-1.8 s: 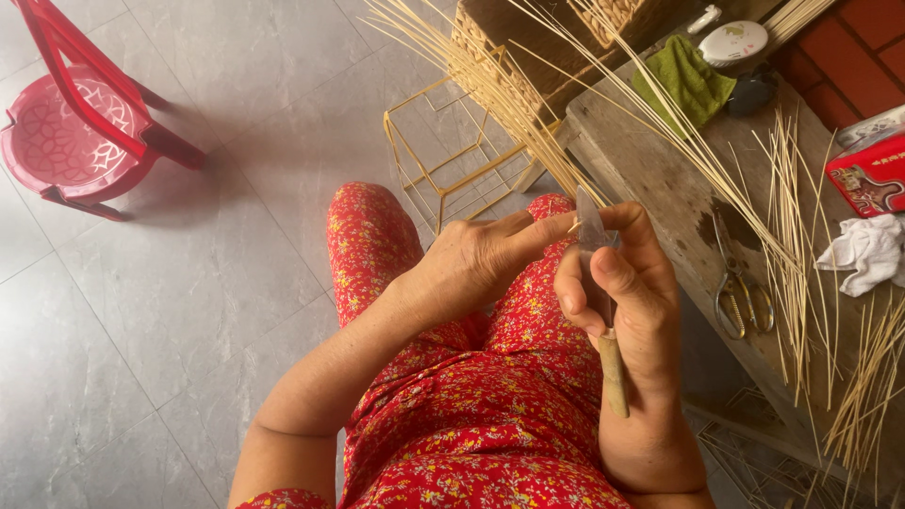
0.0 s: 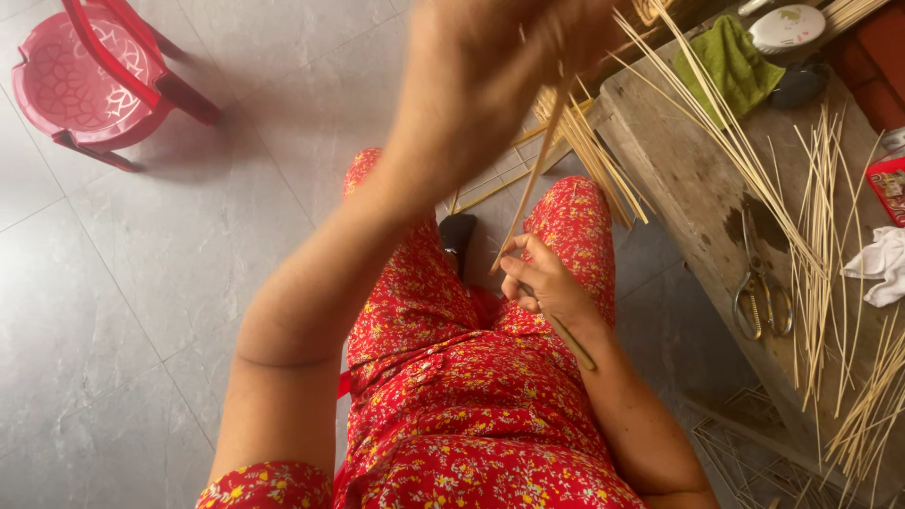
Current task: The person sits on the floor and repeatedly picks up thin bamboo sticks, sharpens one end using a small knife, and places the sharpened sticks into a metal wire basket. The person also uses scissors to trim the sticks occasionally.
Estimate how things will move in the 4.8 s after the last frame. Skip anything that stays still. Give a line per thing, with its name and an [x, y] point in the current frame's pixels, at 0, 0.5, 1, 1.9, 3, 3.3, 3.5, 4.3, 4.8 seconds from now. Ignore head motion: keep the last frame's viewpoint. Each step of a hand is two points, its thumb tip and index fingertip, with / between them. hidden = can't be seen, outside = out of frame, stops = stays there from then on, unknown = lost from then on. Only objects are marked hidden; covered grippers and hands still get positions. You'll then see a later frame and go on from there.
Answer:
small knife with wooden handle: [552, 320] [538, 318] [558, 340] [651, 310] [628, 311] [624, 312] [623, 315] [630, 312] [633, 308]
thin split bamboo strip: [537, 163] [452, 132] [466, 119] [630, 218] [594, 214] [591, 215] [584, 226] [587, 236] [588, 240]
right hand: [506, 259]/[503, 254] [501, 275]/[503, 272] [525, 289]/[503, 287] [682, 270]/[666, 188] [652, 267]/[630, 197] [646, 266]/[628, 201] [642, 271]/[624, 205] [647, 263]/[628, 218] [645, 253]/[626, 214]

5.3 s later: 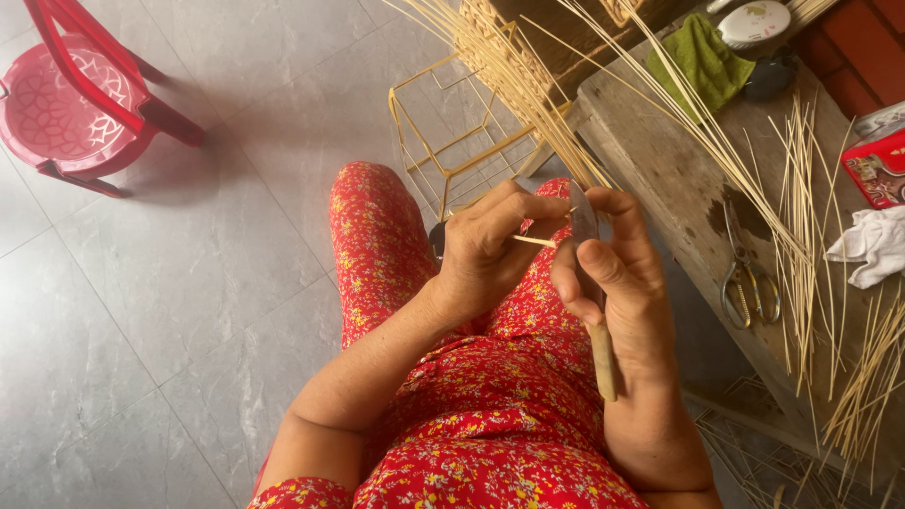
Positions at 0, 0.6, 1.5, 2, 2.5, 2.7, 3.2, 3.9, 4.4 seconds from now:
small knife with wooden handle: [594, 294] [596, 302] [534, 319] [566, 295] [532, 316] [527, 313] [560, 261] hidden hidden
thin split bamboo strip: [549, 236] [561, 232] [504, 164] [557, 149] [491, 150] [472, 136] [513, 143] [532, 120] [511, 129]
left hand: [554, 224]/[557, 207] [554, 234]/[566, 212] [533, 94]/[524, 87] [559, 174]/[562, 168] [495, 29]/[512, 25] outside/[463, 10] [538, 116]/[549, 95] [447, 57]/[473, 44] [499, 120]/[504, 98]
right hand: [587, 241]/[579, 197] [590, 241]/[581, 201] [488, 258]/[486, 246] [524, 232]/[518, 219] [492, 267]/[491, 263] [491, 271]/[491, 268] [550, 225]/[540, 215] [517, 215]/[515, 215] [485, 257]/[485, 254]

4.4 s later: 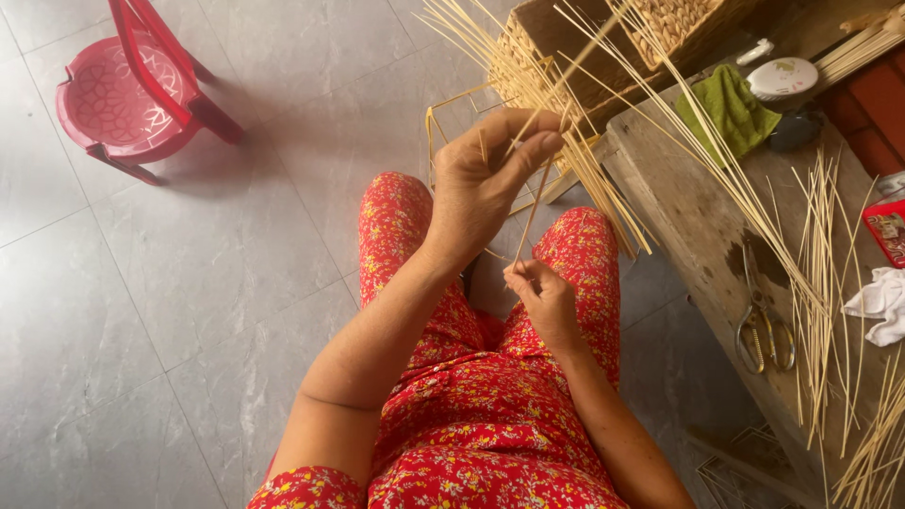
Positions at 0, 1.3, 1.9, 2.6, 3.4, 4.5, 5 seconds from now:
small knife with wooden handle: hidden [609, 310] [606, 313] [601, 319] [609, 310] [602, 315] [651, 289]
thin split bamboo strip: [552, 156] [624, 216] [626, 218] [626, 239] [620, 227] [593, 185] [325, 109]
left hand: [550, 146]/[555, 126] [582, 229]/[587, 214] [584, 232]/[589, 214] [588, 236]/[593, 208] [579, 229]/[589, 209] [578, 204]/[577, 196] [195, 34]/[189, 42]
right hand: [508, 275]/[508, 272] [634, 249]/[615, 202] [631, 253]/[612, 207] [626, 253]/[608, 214] [632, 238]/[607, 205] [607, 265]/[580, 228] [552, 295]/[553, 294]

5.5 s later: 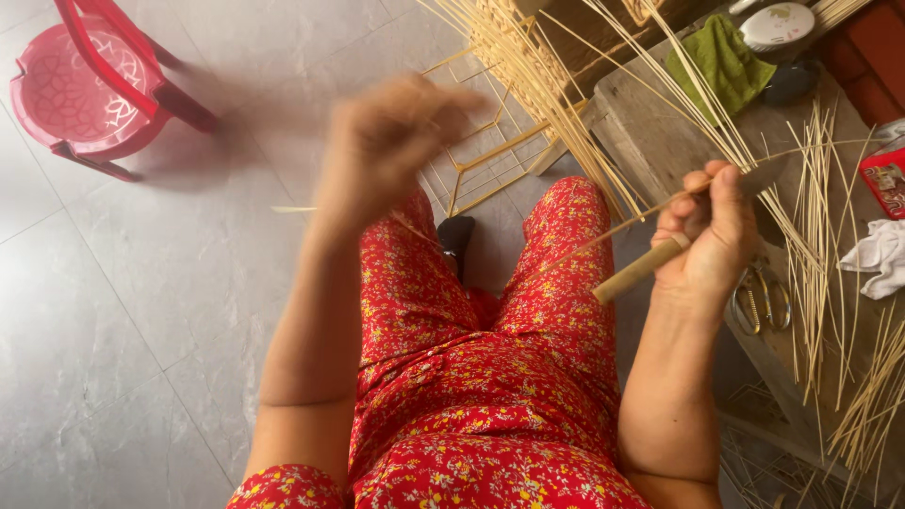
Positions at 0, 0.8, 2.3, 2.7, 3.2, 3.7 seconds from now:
small knife with wooden handle: [683, 238] [556, 251] [613, 298] stops
thin split bamboo strip: [594, 240] [354, 205] [555, 215] [559, 214] stops
left hand: [453, 129]/[471, 110] [82, 156]/[141, 141] [579, 217]/[599, 189] [580, 219]/[598, 190] [578, 222]/[586, 202] [582, 225]/[593, 196]
right hand: [735, 166]/[717, 168] [551, 191]/[537, 200] [649, 227]/[624, 179] [647, 233]/[627, 184] [644, 237]/[620, 186] [641, 239]/[622, 189]

